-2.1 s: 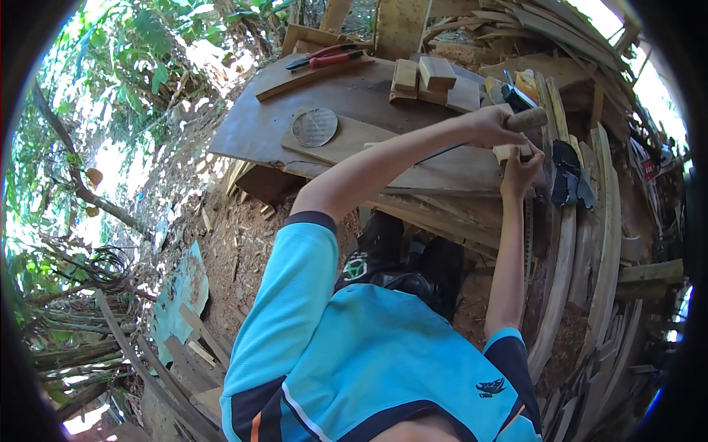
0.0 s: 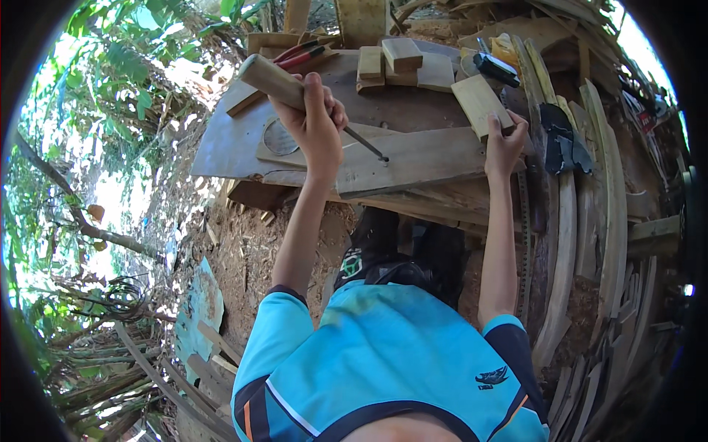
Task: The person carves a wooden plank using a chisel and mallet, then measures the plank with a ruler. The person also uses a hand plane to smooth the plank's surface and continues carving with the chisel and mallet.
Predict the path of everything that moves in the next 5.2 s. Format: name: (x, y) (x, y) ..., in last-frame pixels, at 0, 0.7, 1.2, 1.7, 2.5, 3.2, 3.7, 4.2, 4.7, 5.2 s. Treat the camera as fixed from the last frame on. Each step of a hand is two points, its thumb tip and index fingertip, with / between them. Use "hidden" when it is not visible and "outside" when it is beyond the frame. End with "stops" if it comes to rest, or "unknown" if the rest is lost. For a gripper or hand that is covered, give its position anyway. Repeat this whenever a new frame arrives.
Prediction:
wooden-handled chisel: (310, 102) (300, 137) (322, 111) (329, 107) (296, 152) (292, 148) (310, 169) (326, 184) (373, 99) (394, 80)
wooden block mallet: (481, 105) (480, 106) (426, 22) (443, 65) (453, 99) (454, 100) (455, 102) (454, 101) (446, 55) hidden
left hand: (313, 77)/(304, 82) (296, 118)/(282, 118) (348, 105)/(322, 95) (357, 104)/(333, 97) (299, 134)/(289, 135) (245, 153)/(284, 134) (258, 214)/(314, 155) (295, 239)/(343, 169) (368, 111)/(390, 124) (391, 68)/(411, 100)
right hand: (494, 113)/(506, 112) (493, 114)/(506, 112) (462, 20)/outside unknown

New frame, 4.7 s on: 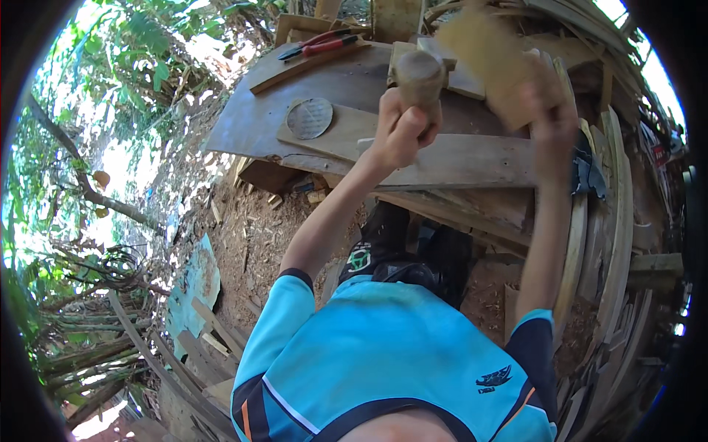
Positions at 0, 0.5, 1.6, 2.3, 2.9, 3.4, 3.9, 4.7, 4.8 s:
wooden-handled chisel: (419, 94) (441, 79) (335, 61) (392, 69) (414, 76) (448, 94) (455, 91) (462, 236) (461, 239)
wooden block mallet: (492, 64) hidden (471, 115) (468, 114) (470, 112) hidden hidden (463, 111) (463, 111)
left hand: (416, 106)/(430, 123) (443, 67)/(452, 102) (309, 39)/(342, 29) (419, 62)/(406, 49) (444, 77)/(424, 63) (477, 104)/(460, 84) (484, 107)/(465, 85) (480, 256)/(493, 251) (476, 259)/(487, 256)

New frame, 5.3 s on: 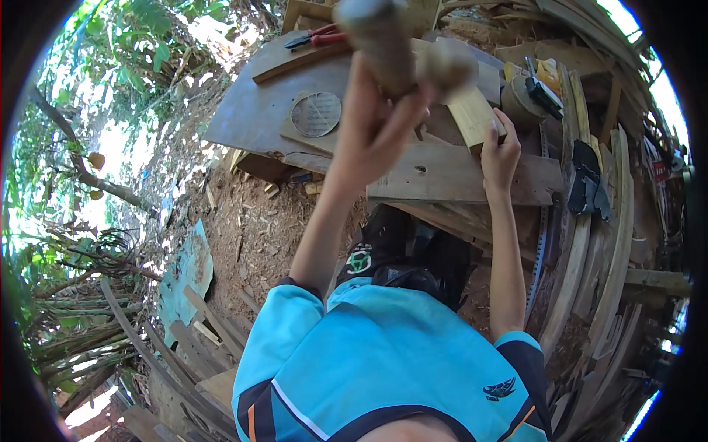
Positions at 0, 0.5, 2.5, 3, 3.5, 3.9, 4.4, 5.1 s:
wooden-handled chisel: (393, 69) (372, 117) (459, 109) (488, 113) (516, 129) (519, 130) (523, 130) (540, 94)
wooden block mallet: (473, 116) (473, 116) hidden (547, 49) (513, 81) (497, 96) (486, 105) (494, 134)
left hand: (427, 106)/(419, 81) (407, 123)/(383, 105) (476, 134)/(475, 116) (502, 136)/(502, 115) (521, 150)/(516, 132) (530, 155)/(535, 137) (528, 151)/(530, 142) (554, 129)/(545, 110)

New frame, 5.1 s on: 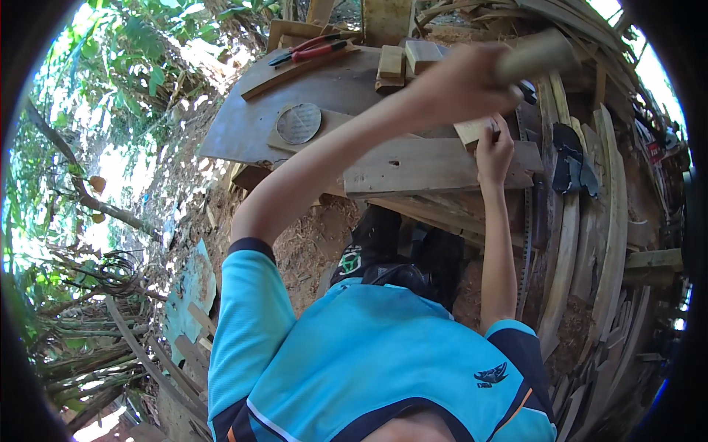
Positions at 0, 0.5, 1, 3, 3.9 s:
wooden-handled chisel: (498, 75) (393, 85) (361, 98) (430, 102) (501, 130)
wooden block mallet: (472, 127) (470, 117) (471, 116) hidden (442, 109)
left hand: (515, 105)/(506, 90) (430, 86)/(411, 86) (396, 97)/(379, 97) (453, 120)/(439, 116) (520, 153)/(513, 137)

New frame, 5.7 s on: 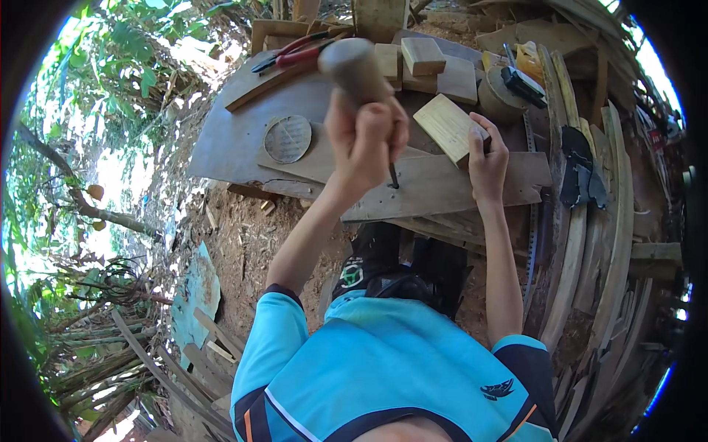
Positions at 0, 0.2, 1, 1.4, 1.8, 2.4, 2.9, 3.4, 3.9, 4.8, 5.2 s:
wooden-handled chisel: (368, 102) (413, 121) (437, 149) (304, 161) (294, 194) (276, 159) (300, 155) (319, 162) (371, 142) (295, 200) (281, 173)
wooden block mallet: (450, 128) (460, 129) (470, 97) (475, 76) (462, 116) (460, 117) (459, 117) (460, 117) (454, 117) (462, 118) (461, 116)
left hand: (361, 97)/(377, 94) (440, 120)/(424, 106) (470, 130)/(449, 117) (371, 115)/(359, 115) (267, 185)/(263, 188) (329, 144)/(299, 136) (346, 125)/(322, 120) (339, 129)/(316, 126) (383, 129)/(367, 118) (269, 182)/(271, 186) (268, 141)/(267, 107)

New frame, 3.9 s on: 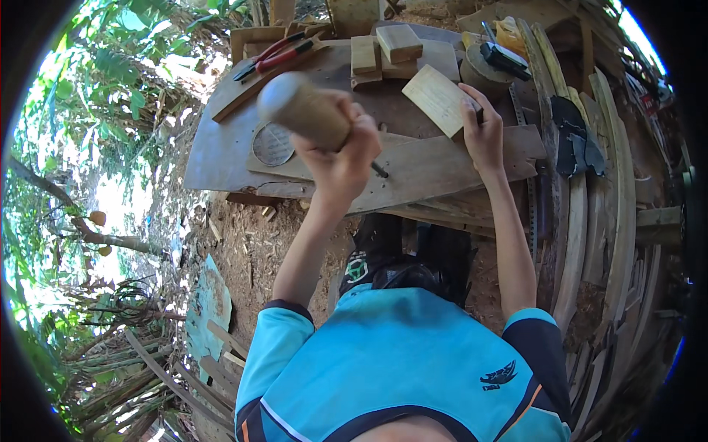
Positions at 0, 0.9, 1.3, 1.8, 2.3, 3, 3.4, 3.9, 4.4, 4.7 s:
wooden-handled chisel: (326, 127) (285, 198) (259, 167) (349, 127) (374, 174) (330, 92) (209, 235) (388, 89) (373, 109) (373, 109)
wooden block mallet: (437, 101) (447, 100) (445, 98) (445, 99) (441, 98) (435, 96) (438, 103) (474, 109) (460, 111) (469, 120)
round sanding disc: (273, 144) (273, 144) (273, 144) (273, 144) (273, 144) (273, 144) (273, 144) (273, 144) (276, 150) (308, 159)
left hand: (361, 119)/(343, 110) (260, 186)/(263, 190) (251, 145)/(247, 113) (335, 93)/(360, 64) (338, 157)/(392, 124) (287, 45)/(344, 55) (169, 231)/(234, 170) (402, 96)/(396, 73) (287, 144)/(277, 131) (356, 182)/(365, 165)
right hand: (466, 100)/(462, 88) (476, 98)/(471, 86) (474, 97)/(470, 86) (471, 96)/(468, 85) (467, 95)/(464, 85) (459, 92)/(459, 80) (462, 102)/(462, 89) (497, 107)/(497, 104) (455, 124)/(458, 114) (375, 182)/(362, 148)

